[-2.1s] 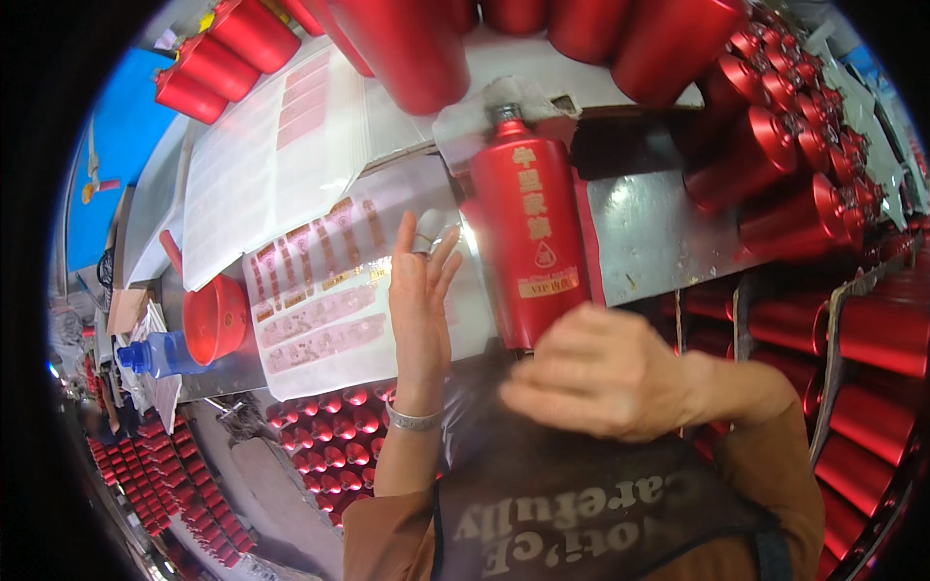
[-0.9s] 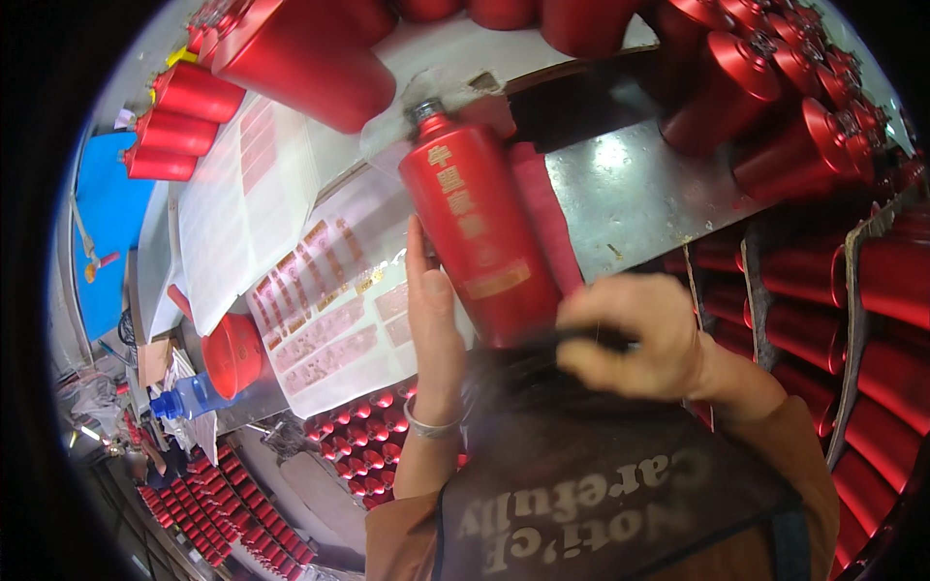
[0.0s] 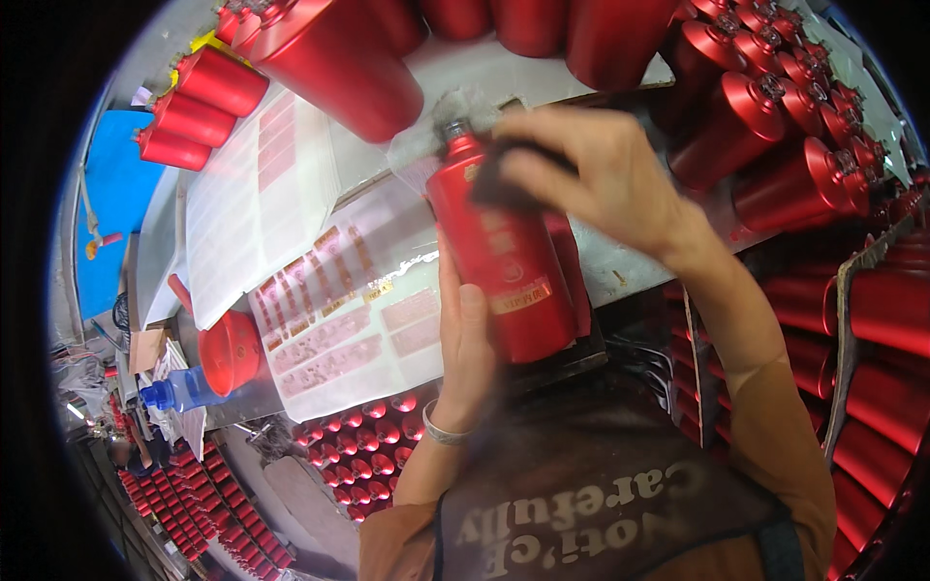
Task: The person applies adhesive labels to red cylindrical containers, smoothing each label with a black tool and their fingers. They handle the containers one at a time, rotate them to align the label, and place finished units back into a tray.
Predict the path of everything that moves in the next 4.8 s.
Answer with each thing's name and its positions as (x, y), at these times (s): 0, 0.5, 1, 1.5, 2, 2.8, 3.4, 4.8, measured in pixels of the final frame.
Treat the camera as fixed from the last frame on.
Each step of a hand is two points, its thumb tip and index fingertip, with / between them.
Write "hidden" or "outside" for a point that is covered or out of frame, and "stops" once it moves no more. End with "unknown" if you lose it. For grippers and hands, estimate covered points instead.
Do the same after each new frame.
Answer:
black squeegee card: (509, 177) (603, 308) (637, 318) (636, 302) (649, 324) (711, 363) (696, 327) (599, 363)
long patterned decal strip: (331, 365) (331, 365) (331, 365) (336, 374) (336, 381) (570, 335) (555, 307) (525, 319)
left hand: (471, 278)/(446, 226) (536, 347)/(454, 267) (370, 350)/(323, 335) (321, 403)/(305, 409) (309, 421)/(312, 427) (510, 365)/(504, 368) (481, 329)/(445, 278) (490, 311)/(448, 250)
right hand: (523, 178)/(508, 144) (608, 306)/(589, 293) (623, 261)/(610, 277) (626, 241)/(613, 257) (628, 253)/(625, 286) (653, 340)/(655, 336) (644, 290)/(647, 291) (538, 311)/(550, 222)

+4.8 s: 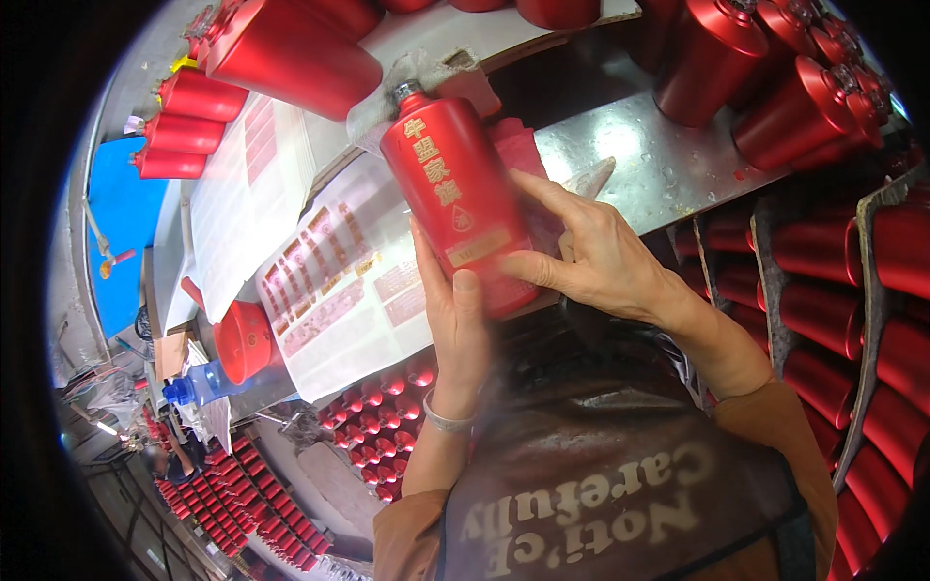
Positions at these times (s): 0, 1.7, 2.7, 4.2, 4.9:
black squeegee card: (584, 317) hidden hidden (584, 323) (589, 224)
right hand: (509, 262)/(519, 170) (528, 338)/(552, 236) (547, 338)/(553, 249) (557, 318)/(555, 241) (590, 248)/(585, 196)

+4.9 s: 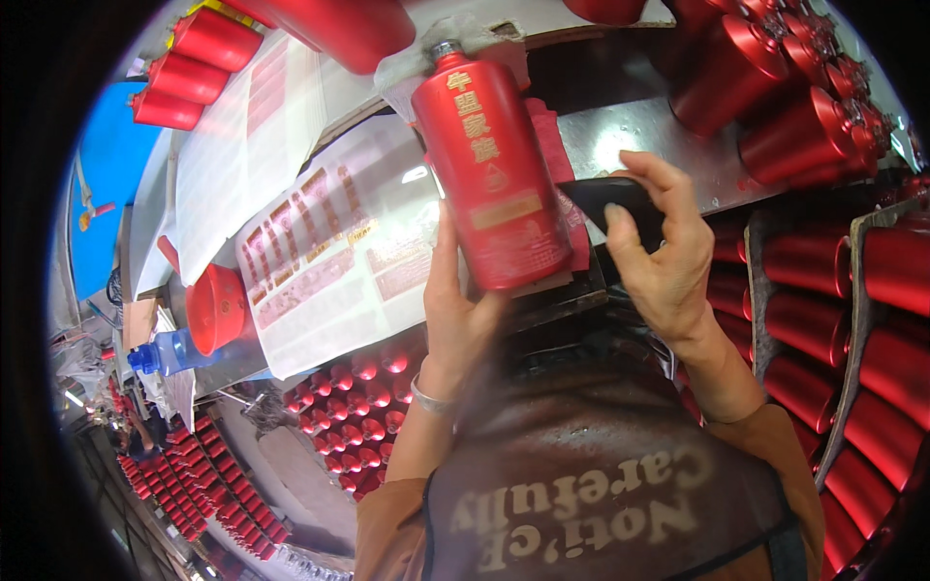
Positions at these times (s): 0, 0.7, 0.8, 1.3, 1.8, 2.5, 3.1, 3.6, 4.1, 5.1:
red bottle with gold lettering: (487, 171) (496, 162) (498, 165) (495, 169) (486, 170) (487, 168) (515, 157) (506, 161) (503, 155) (481, 168)
black squeegee card: (613, 206) (513, 246) (518, 269) (536, 377) (575, 235) (671, 287) hidden hidden hidden (637, 328)
long patterned decal strip: (520, 250) (554, 222) (546, 245) (536, 250) (514, 255) (517, 240) (531, 218) (520, 219) (527, 220) (509, 250)
left hand: (516, 267)/(443, 199) (522, 276)/(463, 201) (522, 274)/(462, 201) (516, 275)/(452, 207) (526, 266)/(442, 179) (540, 268)/(437, 188) (556, 258)/(469, 186) (534, 258)/(474, 197) (535, 246)/(473, 198) (499, 286)/(443, 201)
right hand: (609, 230)/(614, 178) (547, 322)/(514, 287) (530, 352)/(493, 331) (567, 354)/(547, 333) (579, 232)/(587, 190) (664, 214)/(646, 210) (557, 295)/(601, 161) (550, 296)/(583, 172) (557, 291)/(595, 170) (585, 274)/(564, 272)

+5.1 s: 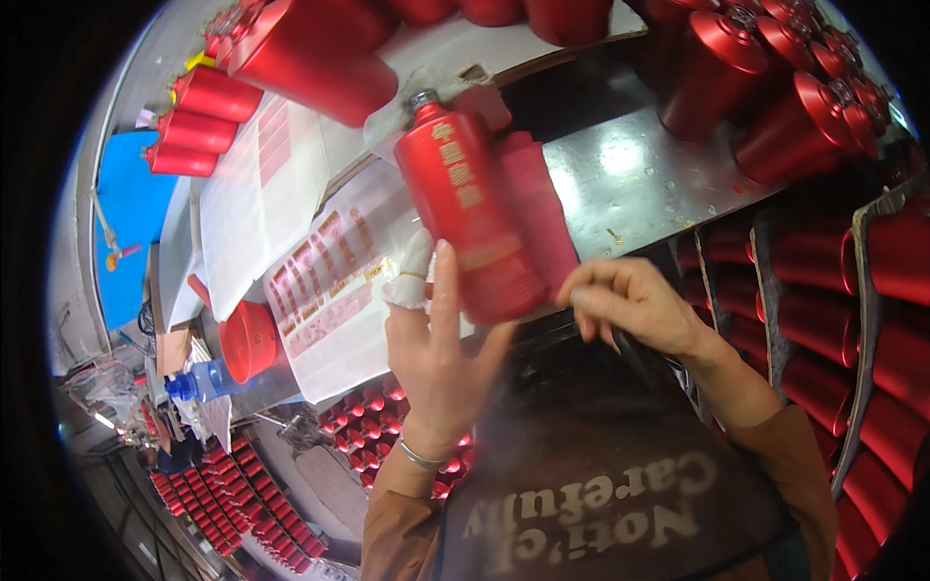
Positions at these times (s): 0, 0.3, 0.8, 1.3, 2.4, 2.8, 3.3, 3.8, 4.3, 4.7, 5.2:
black squeegee card: (628, 349) (612, 344) (585, 335) (595, 325) (586, 317) (525, 269) (560, 274) (545, 285) (590, 256) (555, 274) (595, 247)
left hand: (497, 316)/(434, 247) (498, 305)/(429, 249) (479, 295)/(426, 234) (517, 284)/(430, 226) (508, 275)/(423, 230) (532, 299)/(424, 228) (524, 298)/(433, 233) (525, 297)/(433, 226) (518, 294)/(427, 232) (520, 294)/(454, 214) (506, 300)/(411, 235)
right hand: (573, 302)/(557, 299) (563, 272)/(557, 225) (542, 260)/(539, 217) (555, 245)/(539, 221) (543, 237)/(537, 202) (547, 273)/(545, 213) (573, 273)/(577, 227) (559, 282)/(557, 237) (595, 240)/(598, 211) (564, 269)/(566, 229) (606, 242)/(604, 202)

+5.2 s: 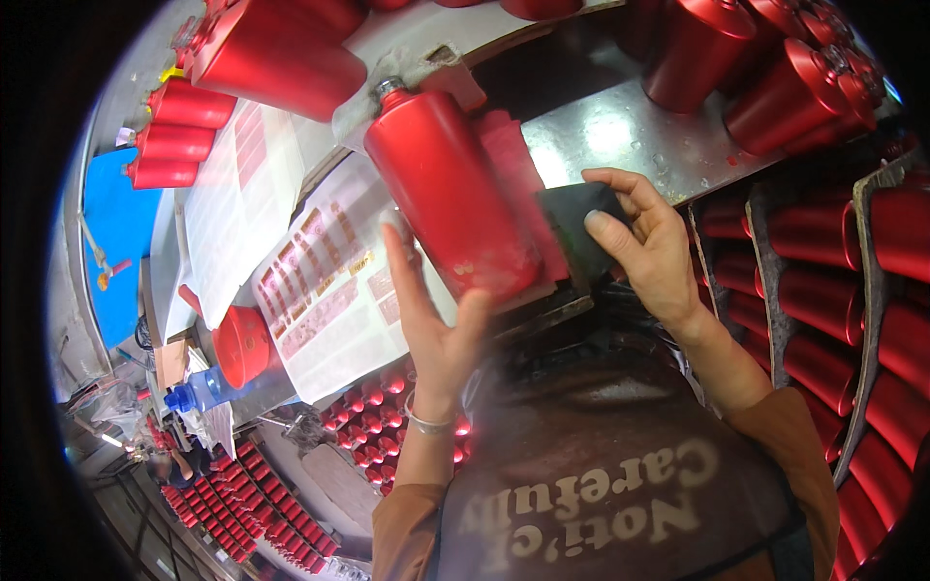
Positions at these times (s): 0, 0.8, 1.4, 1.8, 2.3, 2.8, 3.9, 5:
black squeegee card: (581, 227) (563, 242) (523, 265) (533, 272) (544, 255) (557, 255) hidden (517, 249)
left hand: (489, 288)/(388, 226) (508, 287)/(413, 221) (506, 290)/(429, 219) (508, 286)/(426, 222) (499, 287)/(415, 222) (499, 285)/(408, 229) (494, 283)/(402, 229) (486, 291)/(399, 231)
right hand: (593, 221)/(589, 179) (552, 252)/(547, 204) (547, 258)/(538, 217) (549, 270)/(540, 225) (557, 243)/(549, 200) (570, 249)/(561, 205) (555, 272)/(539, 250) (524, 237)/(507, 205)

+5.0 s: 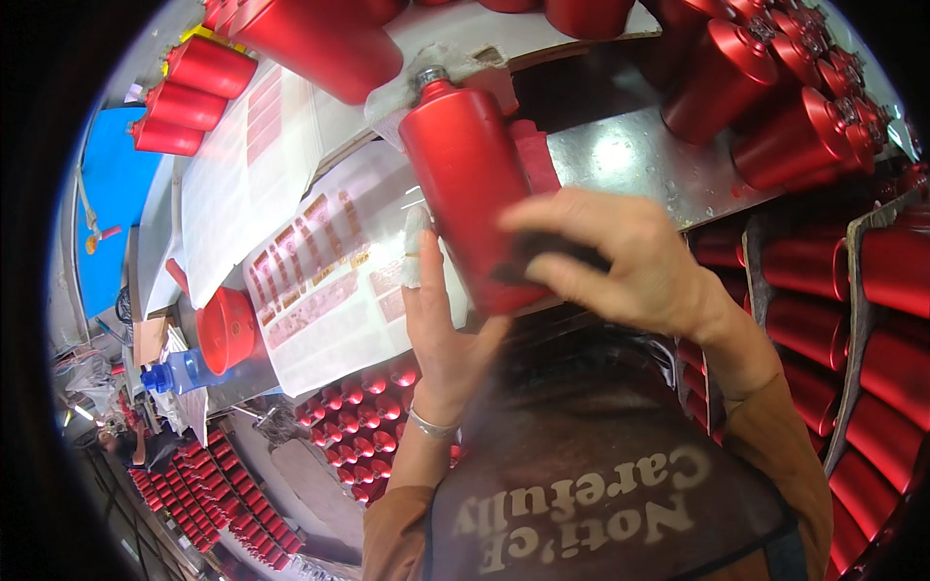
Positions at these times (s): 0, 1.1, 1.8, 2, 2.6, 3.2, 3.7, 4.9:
black squeegee card: (545, 256) (606, 254) (595, 179) (627, 188) (638, 193) (622, 200) (568, 248) hidden
long patterned decal strip: (497, 283) (523, 275) (509, 280) stops
rectangular text decal: (392, 305) (392, 305) (392, 305) (392, 305) (400, 323) (492, 151) (468, 173) (469, 166)
left hand: (498, 296)/(423, 225) (418, 234)/(414, 198) (513, 304)/(439, 228) (473, 311)/(412, 254) (417, 348)/(415, 336) (483, 208)/(497, 173) (387, 198)/(414, 155) (459, 190)/(421, 123)
right hand: (552, 245)/(541, 212) (570, 180)/(543, 200) (605, 165)/(590, 127) (633, 165)/(616, 132) (648, 171)/(632, 142) (635, 168)/(610, 157) (525, 177)/(522, 156) (498, 185)/(515, 130)

